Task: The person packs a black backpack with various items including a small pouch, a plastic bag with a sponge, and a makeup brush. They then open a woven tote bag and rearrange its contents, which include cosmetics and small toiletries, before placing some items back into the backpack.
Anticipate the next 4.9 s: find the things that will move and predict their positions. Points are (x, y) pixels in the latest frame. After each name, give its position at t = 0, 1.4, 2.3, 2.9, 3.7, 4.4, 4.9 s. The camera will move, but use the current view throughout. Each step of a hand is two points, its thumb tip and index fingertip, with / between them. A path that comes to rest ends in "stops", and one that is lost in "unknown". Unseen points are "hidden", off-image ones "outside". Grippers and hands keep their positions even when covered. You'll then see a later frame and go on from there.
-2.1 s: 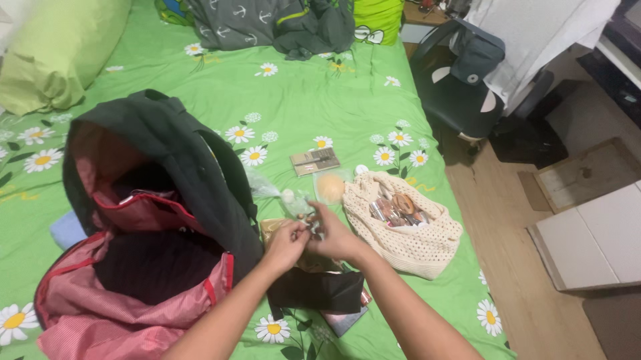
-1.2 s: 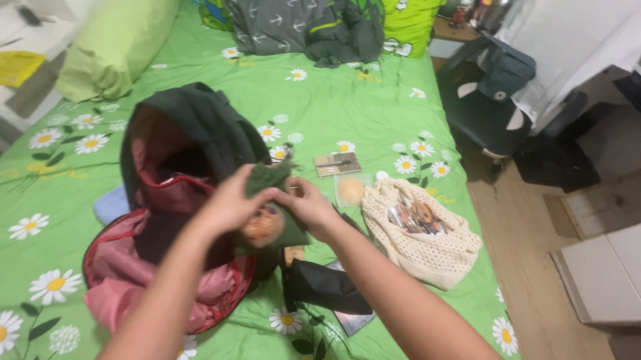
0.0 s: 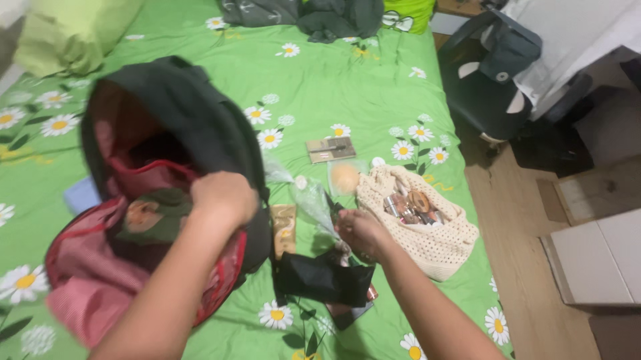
gold tube: (284, 229) (323, 234) (313, 235) (262, 154) (150, 211) (173, 219) (173, 219)
clear plastic bag with small brown item: (317, 207) (341, 202) (311, 210) stops
left hand: (250, 194)/(240, 195) (320, 253)/(313, 239) (311, 260)/(298, 249) (262, 185)/(256, 167) (159, 210)/(176, 227) (306, 225)/(302, 224) (294, 275)/(293, 265)
right hand: (340, 214)/(338, 214) (316, 256)/(330, 238) (323, 259)/(333, 249) (275, 192)/(276, 165) (193, 252)/(198, 214) (338, 250)/(343, 241) (360, 281)/(356, 271)

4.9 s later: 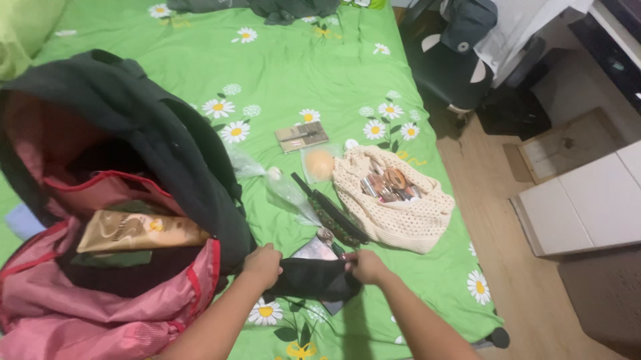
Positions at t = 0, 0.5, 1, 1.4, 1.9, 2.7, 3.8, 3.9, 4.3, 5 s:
gold tube: (142, 231) (142, 231) (142, 231) (142, 231) (142, 231) (142, 231) (142, 231) (142, 231) (142, 231) (167, 234)
flat black pouch: (312, 279) (312, 238) (282, 227) (286, 214) (287, 204) (40, 292) outside outside outside outside
pink bottle with green cap: (344, 260) (344, 260) (344, 260) (340, 253) (328, 218) (146, 220) (126, 227) (124, 224) (135, 208) (161, 212)
left hand: (280, 270)/(278, 260) (307, 272)/(305, 210) (296, 219)/(271, 202) (288, 200)/(279, 197) (299, 193)/(288, 178) (120, 256)/(99, 251) (65, 287)/(76, 230) (78, 297)/(105, 244) (114, 279)/(143, 243) (132, 242)/(142, 221)
right hand: (347, 266)/(343, 257) (313, 210)/(312, 219) (344, 220)/(345, 220) (339, 261)/(345, 251) (328, 188)/(312, 182) (149, 221)/(146, 206) (141, 233)/(158, 232) (142, 227)/(160, 228) (147, 198)/(152, 186) (163, 194)/(182, 183)

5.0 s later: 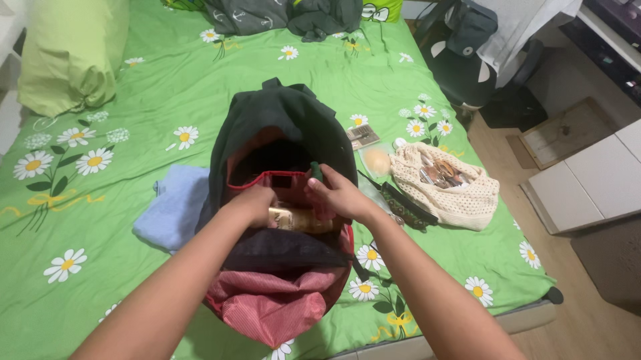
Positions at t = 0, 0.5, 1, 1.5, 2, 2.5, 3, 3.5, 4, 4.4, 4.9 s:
black backpack with red lining: (280, 200) (280, 200) (280, 200) (280, 200) (280, 200) (280, 200) (280, 200) (284, 191) (284, 198) (271, 185) (271, 185)
gold tube: (296, 218) (282, 202) (293, 209) (286, 208) (280, 206) (271, 201) (280, 188) (298, 198) (313, 209) (267, 202) (267, 202)
pink bottle with green cap: (319, 192) (315, 195) (312, 197) (312, 205) (314, 201) (304, 206) (303, 201) (314, 215) stops
left hand: (273, 225)/(273, 209) (263, 180)/(265, 175) (285, 221)/(288, 190) (284, 210)/(282, 187) (255, 193)/(261, 185) (274, 266)/(289, 217) (280, 221)/(277, 199) (276, 195)/(279, 189) (297, 230)/(301, 217) (328, 250)/(331, 217) (389, 196)/(387, 198)
right hand: (311, 181)/(310, 175) (304, 188)/(305, 187) (303, 203)/(302, 195) (307, 216)/(307, 204) (308, 214)/(308, 192) (305, 220)/(297, 197) (314, 203)/(310, 191) (332, 169)/(324, 163) (352, 157)/(335, 158) (343, 179)/(324, 182) (424, 204)/(414, 204)

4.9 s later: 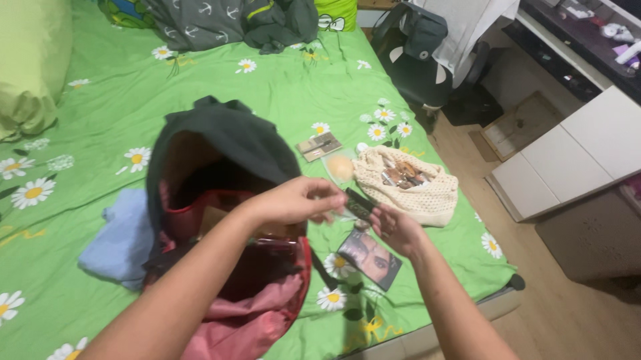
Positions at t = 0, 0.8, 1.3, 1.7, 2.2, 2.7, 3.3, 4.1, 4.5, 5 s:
gold tube: (215, 220) (215, 220) (215, 220) (215, 220) (215, 220) (215, 220) (215, 220) (246, 220) (237, 230) (220, 240)
peach sponge in plastic bag: (340, 167) (340, 167) (340, 167) (340, 167) (335, 168) (340, 170) (336, 147) (254, 178) (239, 200) (219, 196)
clear plastic bag with small brown item: (337, 203) (337, 203) (330, 212) (292, 173) (288, 172) (282, 165) stops
left hand: (341, 204)/(341, 205) (334, 208)/(326, 188) (327, 212)/(326, 210) (307, 182)/(291, 166) (301, 169)/(291, 162) (325, 162)/(302, 167) (335, 142)/(326, 131) (225, 224)/(221, 201) (221, 232)/(210, 226) (191, 220)/(184, 217)
right hand: (385, 206)/(375, 206) (382, 222)/(378, 221) (358, 215)/(354, 208) (343, 188)/(342, 186) (338, 178)/(341, 182) (360, 172)/(350, 168) (359, 154)/(335, 148) (275, 196)/(276, 188) (265, 207)/(261, 192) (200, 219)/(199, 214)

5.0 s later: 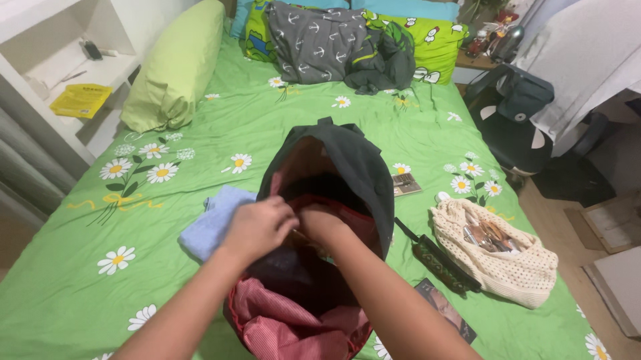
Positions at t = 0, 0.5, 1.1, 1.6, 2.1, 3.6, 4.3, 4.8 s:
peach sponge in plastic bag: (312, 212) (318, 231) (318, 231) hidden hidden hidden hidden hidden
left hand: (291, 226)/(285, 222) (264, 244)/(260, 265) (240, 234)/(248, 232) (263, 239)/(270, 207) (298, 214)/(297, 215) (376, 247)/(355, 232) (348, 213)/(327, 214) (351, 226)/(328, 228)
right hand: (292, 229)/(290, 223) (364, 253)/(365, 245) (374, 260)/(362, 274) (394, 270)/(375, 236) (389, 228)/(367, 218) (363, 267)/(362, 275) (362, 256)/(361, 271) (375, 262)/(370, 273)

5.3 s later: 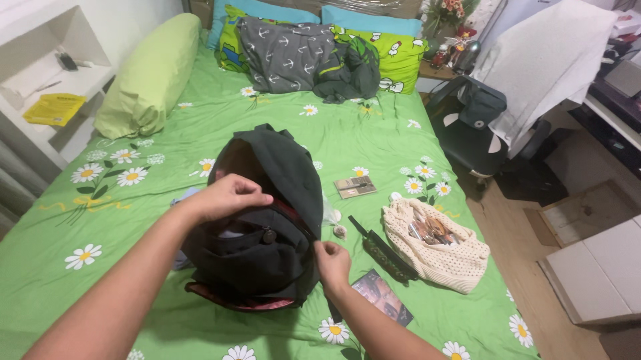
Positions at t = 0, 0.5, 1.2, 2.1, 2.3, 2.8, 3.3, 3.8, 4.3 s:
black backpack with red lining: (257, 220) (257, 226) (245, 226) (261, 225) (259, 226) (253, 222) (261, 228) (249, 228) (253, 227)
left hand: (270, 201)/(244, 209) (271, 206)/(273, 185) (170, 188)/(180, 192) (218, 232)/(215, 231) (220, 244)/(218, 244) (218, 232)/(213, 233) (222, 239)/(224, 242) (217, 186)/(215, 191) (214, 167)/(209, 162)
right hand: (317, 243)/(315, 250) (312, 217)/(310, 224) (311, 203)/(310, 201) (256, 198)/(257, 202) (245, 204)/(248, 209) (240, 213)/(246, 212) (244, 216)/(252, 213) (244, 190)/(251, 184) (320, 198)/(319, 201)

